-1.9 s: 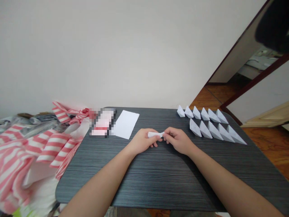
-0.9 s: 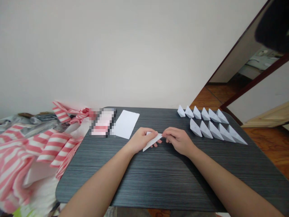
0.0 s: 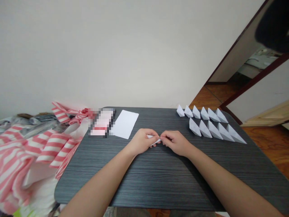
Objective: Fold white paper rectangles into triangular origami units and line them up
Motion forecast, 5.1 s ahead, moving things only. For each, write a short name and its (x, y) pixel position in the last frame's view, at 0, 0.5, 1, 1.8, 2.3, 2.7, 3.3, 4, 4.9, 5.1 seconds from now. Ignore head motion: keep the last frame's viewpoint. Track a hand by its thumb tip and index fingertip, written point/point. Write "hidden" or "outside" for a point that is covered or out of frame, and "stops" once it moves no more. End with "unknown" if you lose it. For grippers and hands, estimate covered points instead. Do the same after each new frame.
folded white origami paper: (154, 140) (154, 140) (156, 131) (159, 127) (159, 126) (158, 130) (160, 133) (161, 134) (160, 134) (160, 132)
left hand: (159, 137)/(160, 141) (159, 137)/(160, 141) (155, 128)/(157, 129) (155, 129)/(159, 133) (153, 127)/(157, 129) (154, 127)/(156, 127) (157, 133)/(157, 123) (165, 143)/(162, 132) (159, 135)/(159, 127) (157, 133)/(156, 124)
right hand: (162, 139)/(162, 143) (162, 138)/(163, 143) (167, 132)/(168, 136) (169, 130)/(169, 135) (169, 129)/(171, 136) (168, 133)/(170, 139) (169, 130)/(171, 139) (164, 136)/(163, 133) (167, 133)/(159, 128) (168, 133)/(159, 128)

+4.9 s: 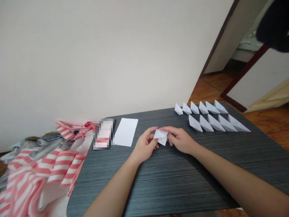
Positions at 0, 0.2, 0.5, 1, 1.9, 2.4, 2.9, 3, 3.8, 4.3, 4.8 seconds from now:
left hand: (159, 139)/(159, 130) (157, 137)/(156, 127) (160, 137)/(160, 135) (161, 139)/(161, 139) (162, 143)/(163, 145) (157, 135)/(160, 144) (158, 136)/(161, 144) (159, 137)/(160, 143) (160, 138)/(164, 140) stops
right hand: (167, 135)/(159, 131) (168, 134)/(159, 131) (167, 137)/(158, 133) (164, 136)/(167, 142) (164, 135)/(163, 137) (163, 136)/(163, 141) (164, 137)/(161, 140) (163, 139)/(159, 137) (165, 135)/(166, 137) (165, 135)/(165, 137) (165, 136)/(165, 140)

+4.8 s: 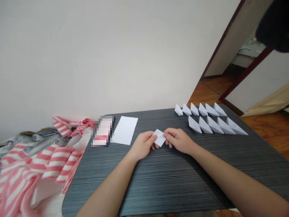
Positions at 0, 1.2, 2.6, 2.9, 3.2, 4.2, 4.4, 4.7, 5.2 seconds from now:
folded white origami paper: (159, 138) (160, 140) (160, 135) (161, 139) (159, 144) (159, 141) (156, 138) (157, 138) (157, 135)
left hand: (158, 135)/(162, 140) (158, 137)/(161, 144) (154, 132)/(156, 140) (158, 135)/(161, 141) (161, 138)/(162, 141) (159, 138)/(159, 140) (156, 134)/(157, 136) (157, 135)/(157, 138) (162, 141)/(162, 135)
right hand: (164, 135)/(164, 140) (163, 137)/(166, 143) (168, 132)/(162, 124) (167, 133)/(166, 136) (163, 138)/(162, 140) (165, 136)/(161, 136) (164, 139)/(159, 137) (163, 141)/(160, 140) (165, 136)/(164, 138)

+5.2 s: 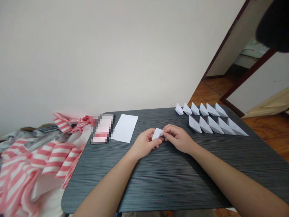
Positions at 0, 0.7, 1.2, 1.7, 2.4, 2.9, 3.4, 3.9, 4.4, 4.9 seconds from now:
left hand: (162, 139)/(162, 134) (162, 140)/(162, 137) (159, 136)/(161, 141) (159, 136)/(161, 142) (159, 136)/(160, 141) (160, 137)/(162, 141) (161, 137)/(160, 143) (160, 138)/(161, 142) (158, 134)/(161, 137) (158, 133)/(161, 135)
right hand: (165, 134)/(164, 137) (165, 134)/(164, 135) (164, 135)/(161, 131) (164, 135)/(162, 139) (163, 135)/(166, 143) (163, 136)/(165, 142) (162, 138)/(165, 144) (164, 137)/(166, 144) (164, 135)/(167, 142) (165, 132)/(167, 139)

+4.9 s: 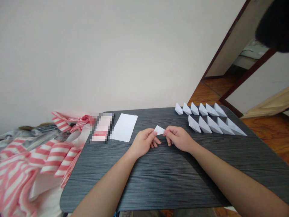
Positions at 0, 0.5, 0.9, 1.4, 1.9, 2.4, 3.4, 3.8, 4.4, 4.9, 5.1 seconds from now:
folded white origami paper: (159, 130) (158, 134) (157, 135) (158, 135) (157, 137) (158, 135) (161, 137) (161, 136) (159, 134) (158, 132) (156, 131)
left hand: (157, 132)/(161, 135) (160, 135)/(161, 138) (160, 135)/(159, 141) (159, 134)/(159, 138) (157, 132)/(160, 140) (158, 133)/(160, 138) (159, 135)/(159, 137) (162, 138)/(164, 137) (160, 137)/(160, 132) (157, 134)/(156, 126) (159, 135)/(159, 133)
right hand: (165, 132)/(166, 138) (164, 136)/(166, 142) (163, 136)/(165, 143) (163, 137)/(165, 143) (163, 137)/(164, 143) (163, 136)/(165, 142) (163, 137)/(161, 136) (163, 136)/(161, 135) (163, 136)/(157, 132) (164, 133)/(156, 130) (164, 135)/(155, 131)

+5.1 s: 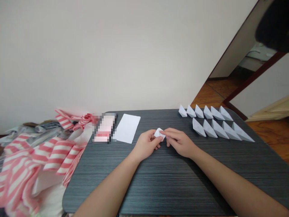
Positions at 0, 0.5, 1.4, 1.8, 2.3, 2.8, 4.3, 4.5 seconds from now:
folded white origami paper: (159, 134) (161, 138) (163, 142) (164, 144) (164, 143) (163, 140) (163, 133) (163, 133)
left hand: (163, 138)/(163, 135) (164, 142)/(163, 144) (166, 144)/(165, 149) (166, 141)/(167, 149) (164, 138)/(164, 142) (160, 134)/(161, 137) (158, 131)/(157, 134) (158, 132)/(157, 133)
right hand: (168, 138)/(159, 134) (165, 139)/(165, 143) (166, 139)/(167, 144) (165, 139)/(166, 144) (165, 139)/(165, 141) (167, 136)/(167, 139) (170, 131)/(170, 135) (167, 135)/(168, 138)

